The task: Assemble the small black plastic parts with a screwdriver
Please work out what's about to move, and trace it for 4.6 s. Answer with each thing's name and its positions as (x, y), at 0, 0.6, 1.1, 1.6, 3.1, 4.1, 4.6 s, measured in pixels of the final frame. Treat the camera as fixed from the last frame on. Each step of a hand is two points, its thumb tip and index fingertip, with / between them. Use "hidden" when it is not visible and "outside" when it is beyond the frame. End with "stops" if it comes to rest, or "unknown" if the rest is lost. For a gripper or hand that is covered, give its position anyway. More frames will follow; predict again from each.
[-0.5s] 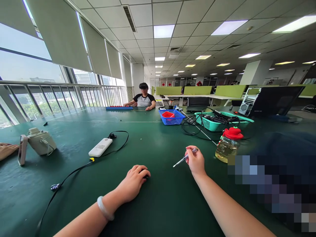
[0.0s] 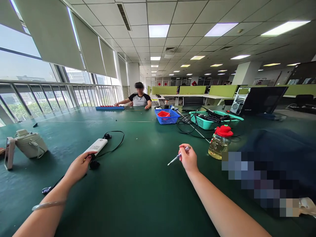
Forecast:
small silver screwdriver: (179, 156) (178, 157) (178, 157) (178, 157) (177, 157) (173, 158) (168, 165)
black plastic housing: (94, 165) (94, 165) (93, 165) (93, 164) hidden (160, 165) (158, 165)
left hand: (91, 155)/(96, 152) (88, 161)/(96, 159) (87, 163)/(96, 159) (93, 162)/(95, 161) (96, 163)/(91, 164) (162, 169)/(164, 157) (162, 168)/(162, 162)
right hand: (179, 146)/(180, 147) (178, 147)/(179, 148) (177, 148)/(178, 148) (177, 147)/(178, 148) (177, 148)/(177, 148) (170, 150)/(173, 162) (163, 159)/(165, 169)

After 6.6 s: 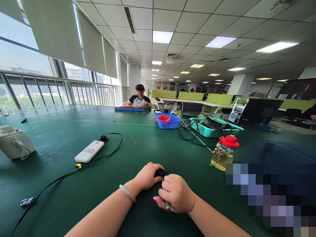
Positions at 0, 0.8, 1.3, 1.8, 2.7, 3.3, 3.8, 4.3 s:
small silver screwdriver: (166, 202) (170, 197) (163, 205) (177, 180) (179, 172) (179, 171) (179, 162) (178, 165)
left hand: (160, 178)/(164, 172) (160, 178)/(164, 172) (159, 177)/(164, 171) (162, 179)/(164, 171) (161, 180)/(164, 169) (162, 180)/(164, 168) (162, 180)/(164, 165) (162, 180)/(163, 170)
right hand: (155, 195)/(165, 199) (158, 188)/(166, 194) (152, 196)/(160, 199) (167, 174)/(172, 186) (175, 162)/(174, 176) (175, 163)/(174, 175) (174, 158)/(174, 162) (175, 158)/(174, 166)

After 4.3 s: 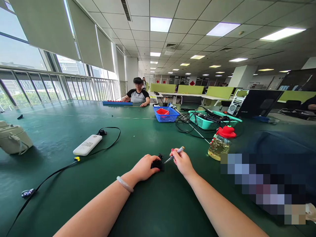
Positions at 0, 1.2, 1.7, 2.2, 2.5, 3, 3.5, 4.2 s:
small silver screwdriver: (174, 155) (165, 165) (170, 157) (175, 151) (172, 153) (172, 154) (175, 154) (180, 152)
black plastic housing: (157, 165) (156, 164) (157, 165) (158, 165) (158, 165) (157, 163) (152, 165) (144, 167)
small black plastic insert: (161, 156) (161, 156) (161, 156) (161, 156) (161, 156) (161, 156) (162, 160) (164, 166)
left hand: (158, 170)/(160, 161) (159, 170)/(160, 161) (159, 170)/(160, 161) (148, 160)/(152, 157) (155, 161)/(153, 162) (158, 165)/(159, 165) (158, 163)/(158, 153) (169, 169)/(169, 160)
right hand: (171, 149)/(170, 157) (160, 164)/(161, 170) (164, 155)/(164, 163) (173, 148)/(170, 151) (169, 151)/(167, 153) (169, 151)/(167, 154) (173, 148)/(171, 155) (182, 145)/(178, 153)

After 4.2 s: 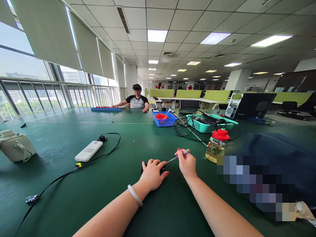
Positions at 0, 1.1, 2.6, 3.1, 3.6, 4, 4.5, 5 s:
black plastic housing: (143, 171) (76, 179) hidden (74, 178) (76, 178) (76, 178) (77, 177) (77, 174)
left hand: (167, 173)/(167, 163) (79, 166)/(82, 160) unknown

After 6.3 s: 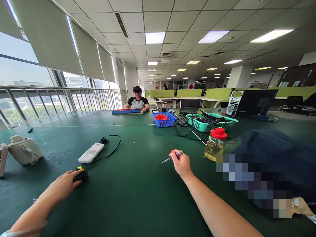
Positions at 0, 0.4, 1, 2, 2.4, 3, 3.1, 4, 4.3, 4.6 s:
small silver screwdriver: (172, 157) (172, 157) (174, 155) (162, 177) (168, 169) (169, 167) (168, 168) (171, 159) stops
black plastic housing: (81, 176) (114, 171) (158, 165) stops
right hand: (171, 150)/(169, 158) (171, 150)/(169, 158) (174, 149)/(171, 155) (158, 174)/(159, 179) (160, 165)/(163, 174) (162, 162)/(163, 171) (162, 163)/(163, 172) (167, 152)/(169, 162) (169, 150)/(170, 161) (169, 150)/(169, 159)

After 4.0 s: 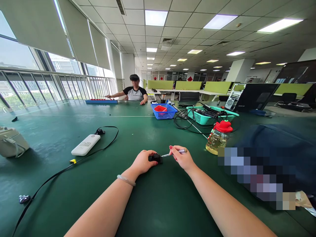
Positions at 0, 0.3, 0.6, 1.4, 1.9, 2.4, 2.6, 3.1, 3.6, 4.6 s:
small silver screwdriver: (174, 153) (174, 153) (172, 152) (172, 153) (172, 157) (170, 156) (170, 156) (182, 147) (171, 148) (168, 153)
small black plastic insert: hidden hidden hidden (162, 146) (162, 146) (162, 146) (162, 146) (162, 146) (162, 146) (157, 156)
left hand: (156, 163)/(158, 156) (156, 163)/(158, 156) (156, 163)/(157, 154) (156, 165)/(159, 155) (157, 165)/(160, 155) (157, 165)/(160, 155) (158, 165)/(161, 155) (151, 154)/(157, 146) (152, 157)/(152, 156) (151, 159)/(151, 150)
right hand: (170, 146)/(171, 156) (171, 144)/(171, 154) (171, 143)/(170, 153) (167, 147)/(167, 156) (165, 153)/(165, 164) (165, 152)/(164, 161) (164, 152)/(164, 160) (181, 140)/(178, 147) (169, 148)/(168, 146) (168, 150)/(165, 153)

